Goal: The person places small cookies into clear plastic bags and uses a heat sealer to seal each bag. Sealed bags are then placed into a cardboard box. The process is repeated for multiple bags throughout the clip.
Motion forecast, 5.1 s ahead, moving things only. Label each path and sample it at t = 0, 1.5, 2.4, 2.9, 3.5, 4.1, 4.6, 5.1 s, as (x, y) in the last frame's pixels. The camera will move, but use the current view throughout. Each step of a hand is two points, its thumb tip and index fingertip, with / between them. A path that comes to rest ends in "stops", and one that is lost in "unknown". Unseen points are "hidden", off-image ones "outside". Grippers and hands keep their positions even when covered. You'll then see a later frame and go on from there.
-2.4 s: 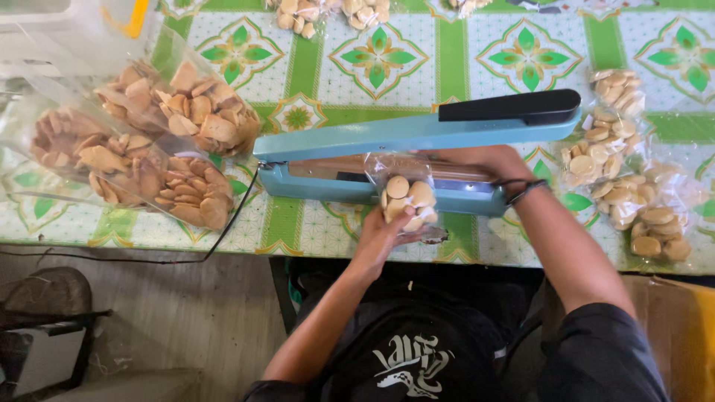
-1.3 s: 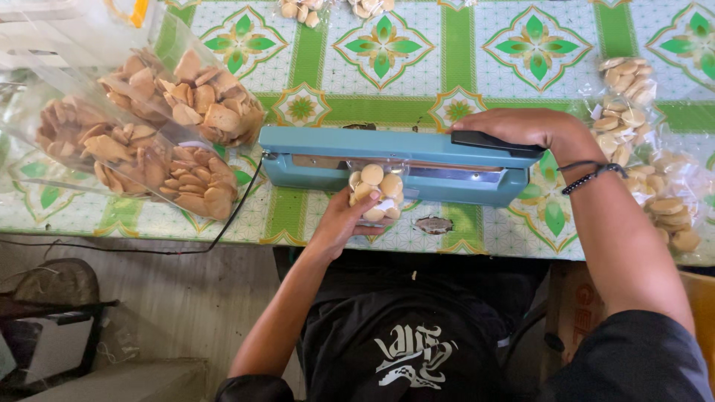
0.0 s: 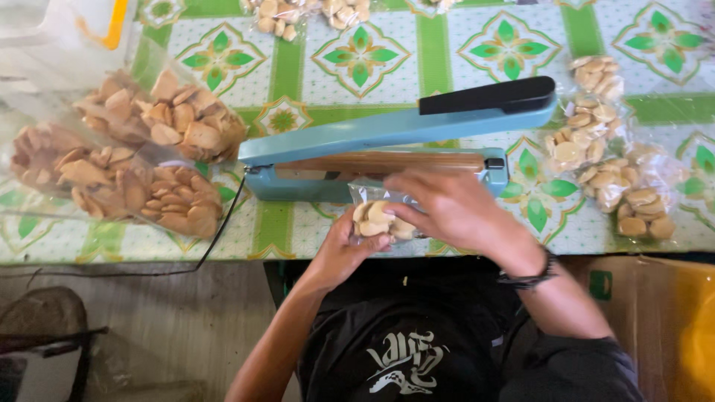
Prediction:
blue heat sealer with black handle: (385, 153) (385, 153) (385, 153) (385, 153) (375, 167) (378, 165) (380, 160) (379, 151)
small clear bag of cookies: (593, 118) hidden (384, 202) (371, 198) (368, 198) (369, 198) (372, 198) (395, 228)
left hand: (387, 233)/(386, 204) (467, 255)/(451, 198) (361, 193)/(337, 185) (380, 203)/(386, 204) (374, 202)/(380, 199) (372, 199)/(380, 196) (375, 204)/(383, 200) (393, 236)/(390, 202)

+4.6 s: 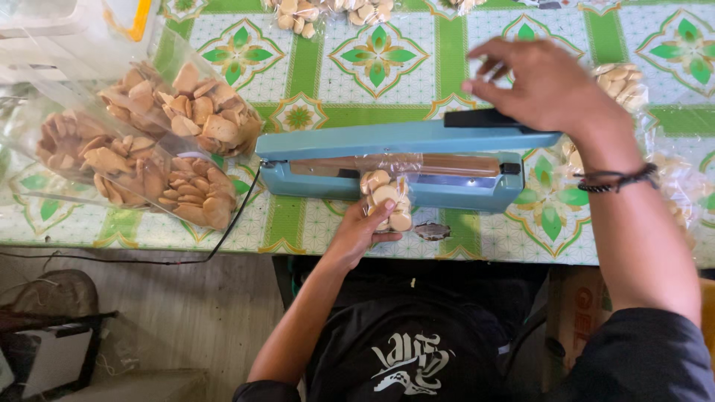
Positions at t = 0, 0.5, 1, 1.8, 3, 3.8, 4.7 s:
small clear bag of cookies: (388, 197) (412, 227) hidden hidden hidden hidden hidden
small clear bag of cookies: (620, 86) (620, 86) (620, 86) (517, 241) (390, 197) stops
left hand: (390, 202)/(397, 199) (410, 234)/(408, 201) (320, 158)/(312, 116) (464, 281)/(453, 211) (383, 202)/(393, 197) (380, 199)/(386, 194) (379, 203)/(385, 199)
right hand: (470, 84)/(474, 61) (421, 219)/(428, 215) (663, 96)/(666, 96) (557, 177)/(572, 175) (521, 1)/(502, 7) (416, 155)/(420, 135) (411, 138)/(404, 103)

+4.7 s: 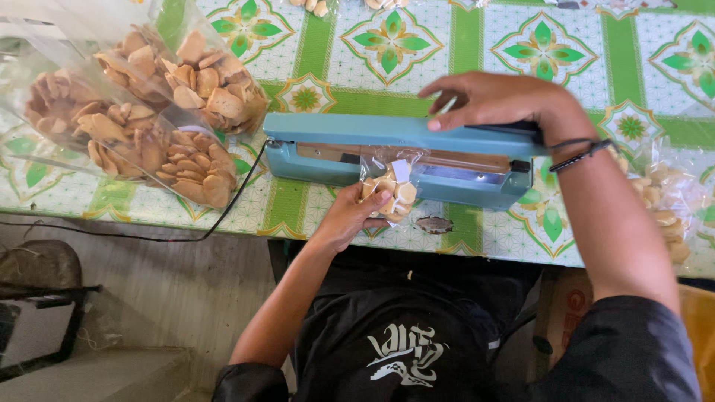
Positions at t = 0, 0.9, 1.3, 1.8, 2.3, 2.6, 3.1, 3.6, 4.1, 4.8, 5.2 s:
blue heat sealer with black handle: (402, 153) (412, 139) (412, 139) (412, 139) (412, 139) (412, 139) (399, 157) (397, 157) (398, 155) (417, 141) (417, 141)
small clear bag of cookies: (390, 190) (395, 230) hidden hidden hidden hidden hidden hidden hidden hidden hidden
small clear bag of cookies: (599, 156) (599, 156) (599, 156) (590, 187) (420, 196) (380, 183) (375, 188) (374, 186) (374, 185) (394, 200) (407, 263)
left hand: (385, 193)/(390, 190) (380, 188)/(376, 171) (350, 186)/(337, 135) (447, 244)/(443, 196) (425, 209)/(421, 194) (386, 189)/(391, 183) (377, 189)/(381, 182) (377, 190)/(379, 183) (376, 190)/(378, 183) (400, 226)/(398, 202) (406, 228)/(398, 228)
right hand: (427, 128)/(420, 92) (497, 233)/(494, 237) (567, 189)/(601, 163) (647, 180)/(650, 181) (463, 135)/(468, 122) (625, 43)/(622, 43) (501, 120)/(501, 121) (507, 120)/(495, 120) (505, 129)/(500, 118) (443, 184)/(445, 165) (430, 235)/(441, 232)

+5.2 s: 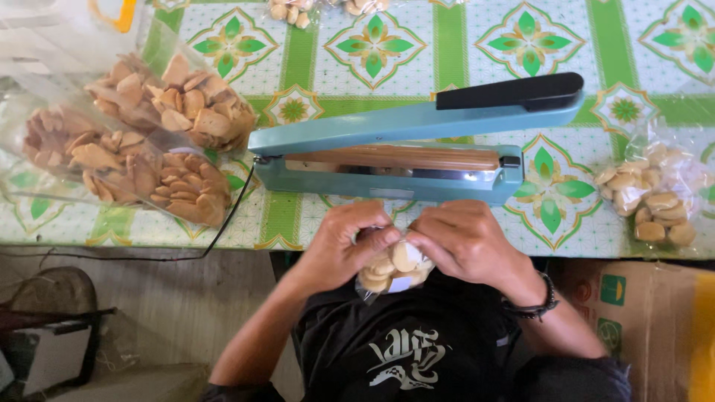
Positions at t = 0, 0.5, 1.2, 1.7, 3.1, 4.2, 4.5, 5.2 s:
blue heat sealer with black handle: (399, 147) (399, 147) (399, 147) (399, 147) (386, 159) (398, 140) stops
small clear bag of cookies: (664, 219) (664, 219) (543, 191) (414, 195) (357, 185) (361, 189) (389, 217) hidden
left hand: (390, 231)/(383, 231) (348, 164)/(339, 120) (461, 224)/(454, 184) (379, 188)/(374, 183) (352, 187)/(358, 185) (362, 202)/(361, 193) (395, 242)/(388, 212) (314, 147)/(317, 112)
right hand: (414, 236)/(425, 232) (627, 181)/(688, 169) (601, 185)/(586, 176) (434, 168)/(436, 165) (508, 115)/(506, 112) (530, 81)/(539, 65) (408, 203)/(410, 181) (614, 175)/(643, 170)

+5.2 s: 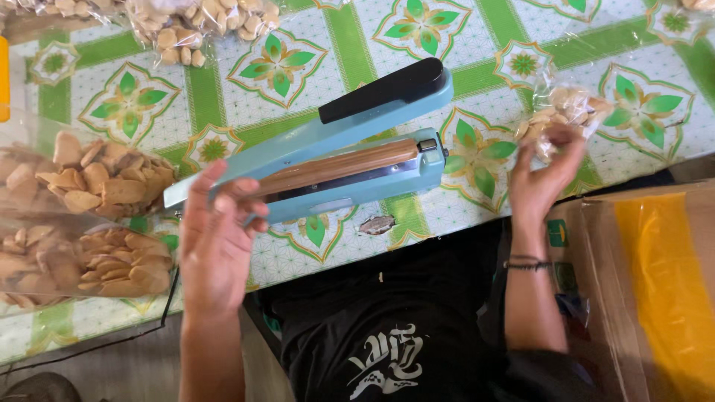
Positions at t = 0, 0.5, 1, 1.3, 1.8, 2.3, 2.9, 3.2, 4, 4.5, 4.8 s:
blue heat sealer with black handle: (313, 159) (313, 159) (313, 159) (313, 159) (313, 159) (300, 187) (313, 180) (314, 179) (314, 170) (310, 166) (310, 166)
small clear bag of cookies: (542, 132) (537, 121) (373, 231) (342, 225) (338, 215) (293, 222) (293, 214) (292, 215) (292, 216) (311, 262) (313, 277)
left hand: (212, 202)/(211, 164) (300, 230)/(294, 198) (370, 200)/(369, 191) (312, 202)/(313, 190) (349, 215)/(348, 207) (301, 220)/(309, 215) (302, 216)/(305, 211) (301, 216)/(304, 210) (302, 219)/(306, 210) (328, 261)/(315, 228) (274, 233)/(274, 235)
right hand: (526, 140)/(548, 130) (560, 115)/(568, 116) (393, 218)/(397, 191) (358, 188)/(361, 186) (343, 150)/(351, 146) (386, 125)/(393, 92) (412, 114)/(407, 114) (417, 111)/(412, 111) (414, 83)/(419, 74) (320, 236)/(321, 224) (403, 223)/(401, 224)

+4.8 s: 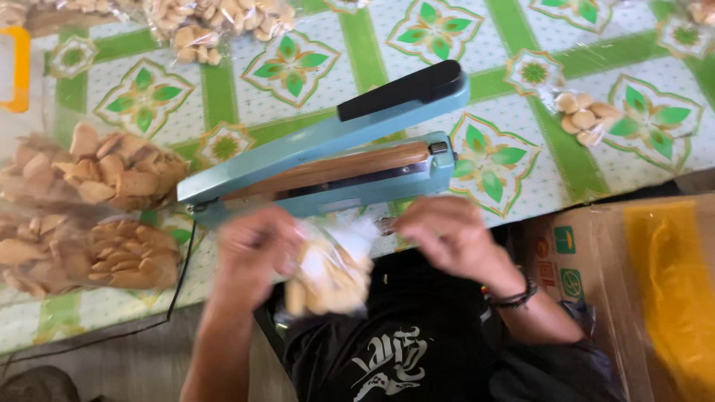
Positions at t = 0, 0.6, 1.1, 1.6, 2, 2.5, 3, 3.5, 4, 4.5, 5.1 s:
blue heat sealer with black handle: (326, 156) (326, 156) (326, 156) (326, 156) (326, 156) (326, 156) (321, 183) (320, 180) (320, 180) (318, 181) (323, 172)
small clear bag of cookies: (585, 116) (583, 98) (422, 239) (352, 218) (327, 205) (342, 205) (319, 218) (316, 216) (313, 217) (316, 222) (326, 262)
left hand: (289, 226)/(288, 228) (228, 224)/(200, 192) (420, 267)/(391, 205) (333, 225)/(329, 210) (312, 207)/(307, 204) (344, 210)/(347, 202) (321, 219)/(324, 209) (316, 217)/(321, 207) (316, 216)/(322, 206) (320, 221)/(324, 209) (323, 250)/(311, 220)
right hand: (414, 219)/(412, 221) (563, 101)/(577, 100) (492, 186)/(482, 184) (376, 200)/(371, 197) (368, 183)/(371, 181) (363, 139)/(365, 127) (362, 115)/(369, 103) (349, 128)/(358, 139) (354, 129)/(355, 127) (337, 114)/(337, 92) (342, 243)/(349, 234)

